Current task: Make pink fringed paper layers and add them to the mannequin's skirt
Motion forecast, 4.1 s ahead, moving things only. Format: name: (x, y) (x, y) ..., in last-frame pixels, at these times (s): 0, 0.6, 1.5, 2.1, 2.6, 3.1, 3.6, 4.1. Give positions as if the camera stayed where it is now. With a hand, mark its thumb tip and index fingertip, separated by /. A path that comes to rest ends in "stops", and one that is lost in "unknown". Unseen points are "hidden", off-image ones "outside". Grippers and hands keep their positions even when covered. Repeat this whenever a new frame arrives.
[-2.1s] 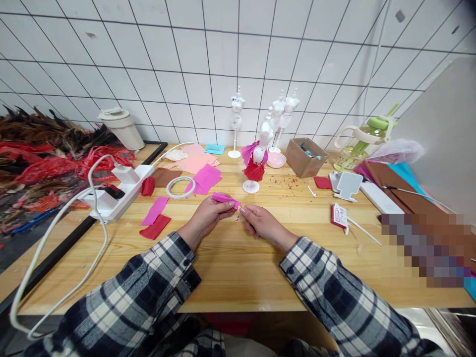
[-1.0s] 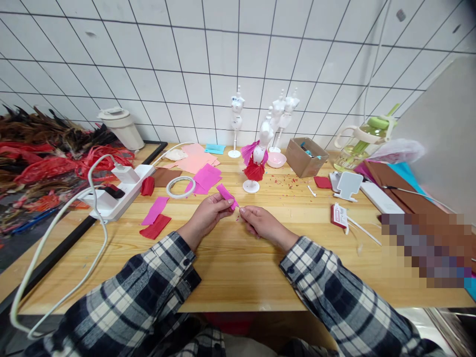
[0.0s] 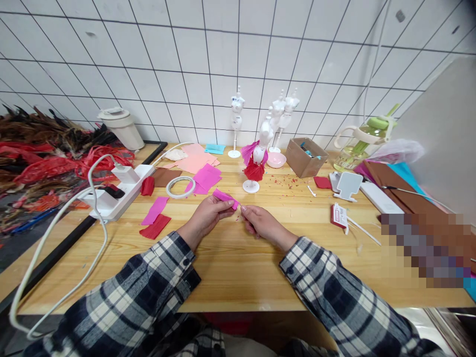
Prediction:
black thread snips: (242, 207) (242, 208) (240, 209) (240, 209) (241, 208) (251, 205) (253, 206) (247, 207)

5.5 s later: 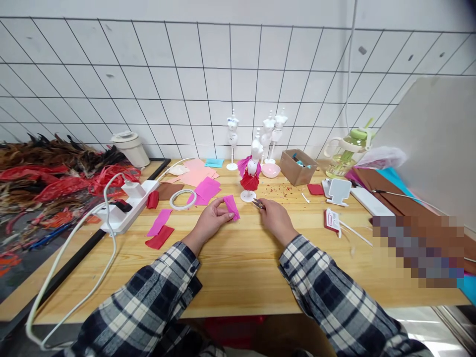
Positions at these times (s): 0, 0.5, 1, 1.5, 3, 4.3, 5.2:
pink crepe paper piece: (232, 206) (241, 215) (237, 215) (243, 209) (244, 233) (239, 218) (240, 220)
black thread snips: (258, 204) (252, 214) (253, 215) hidden (256, 209) stops
left hand: (237, 215)/(231, 202) (244, 224)/(238, 201) (245, 219)/(241, 212) (239, 214)/(234, 213) (235, 230)/(242, 229) (238, 228)/(239, 230) (237, 226)/(237, 229)
right hand: (262, 210)/(258, 201) (241, 215)/(239, 215) (243, 217)/(238, 217) (249, 210)/(247, 212) (245, 224)/(246, 230) stops

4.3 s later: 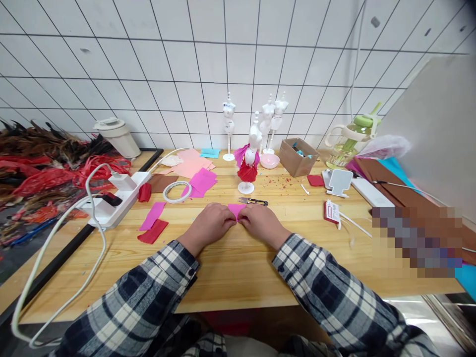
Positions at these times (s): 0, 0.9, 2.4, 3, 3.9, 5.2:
pink crepe paper piece: (237, 210) (237, 213) (237, 218) (235, 218) (235, 205) (228, 221)
left hand: (235, 221)/(236, 222) (234, 218)/(234, 221) (235, 218)/(234, 220) (231, 213)/(230, 214) (236, 207)/(241, 203) (234, 210)/(233, 212)
right hand: (241, 219)/(240, 221) (242, 218)/(241, 220) (242, 219)/(242, 220) (244, 215)/(244, 219) (234, 208)/(236, 213) (241, 204)/(239, 196)

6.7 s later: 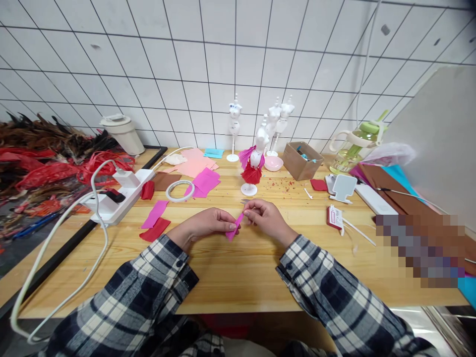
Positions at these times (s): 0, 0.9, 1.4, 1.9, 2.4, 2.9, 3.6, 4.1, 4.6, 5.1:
pink crepe paper piece: (235, 226) (232, 231) (229, 220) (229, 215) (229, 215) (229, 214) (234, 212) stops
left hand: (239, 228)/(238, 232) (231, 217)/(233, 224) (227, 217)/(226, 212) (228, 208)/(227, 200) (240, 214)/(243, 211) (237, 212)/(239, 215) (238, 214)/(238, 215) (236, 216)/(237, 219) (234, 213)/(234, 217) (235, 211)/(233, 217)
right hand: (242, 213)/(244, 214) (242, 213)/(243, 217) (242, 217)/(242, 221) (245, 210)/(244, 214) (241, 211)/(238, 213) (241, 211)/(239, 210) (240, 212)/(238, 211) (292, 208)/(292, 208) (285, 208)/(284, 209) (253, 210)/(255, 210)

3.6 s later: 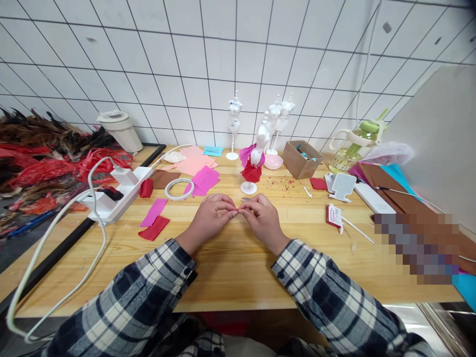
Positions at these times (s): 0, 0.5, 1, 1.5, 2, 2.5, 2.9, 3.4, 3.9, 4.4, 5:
left hand: (238, 212)/(238, 213) (236, 215)/(237, 218) (235, 211)/(234, 215) (236, 209)/(233, 215) (235, 213)/(237, 215) (237, 216)/(240, 219) (236, 215)/(239, 218) (235, 212)/(239, 214) (236, 211)/(237, 214) (233, 207)/(235, 209) (238, 227)/(239, 230)
right hand: (240, 210)/(238, 210) (292, 206)/(291, 206) (284, 207)/(283, 207) (253, 208)/(255, 208) (234, 216)/(246, 207) (236, 216)/(246, 211) (235, 213)/(246, 212) (236, 212)/(243, 213) (235, 211)/(242, 212) (236, 212)/(238, 213) (242, 224)/(241, 225)

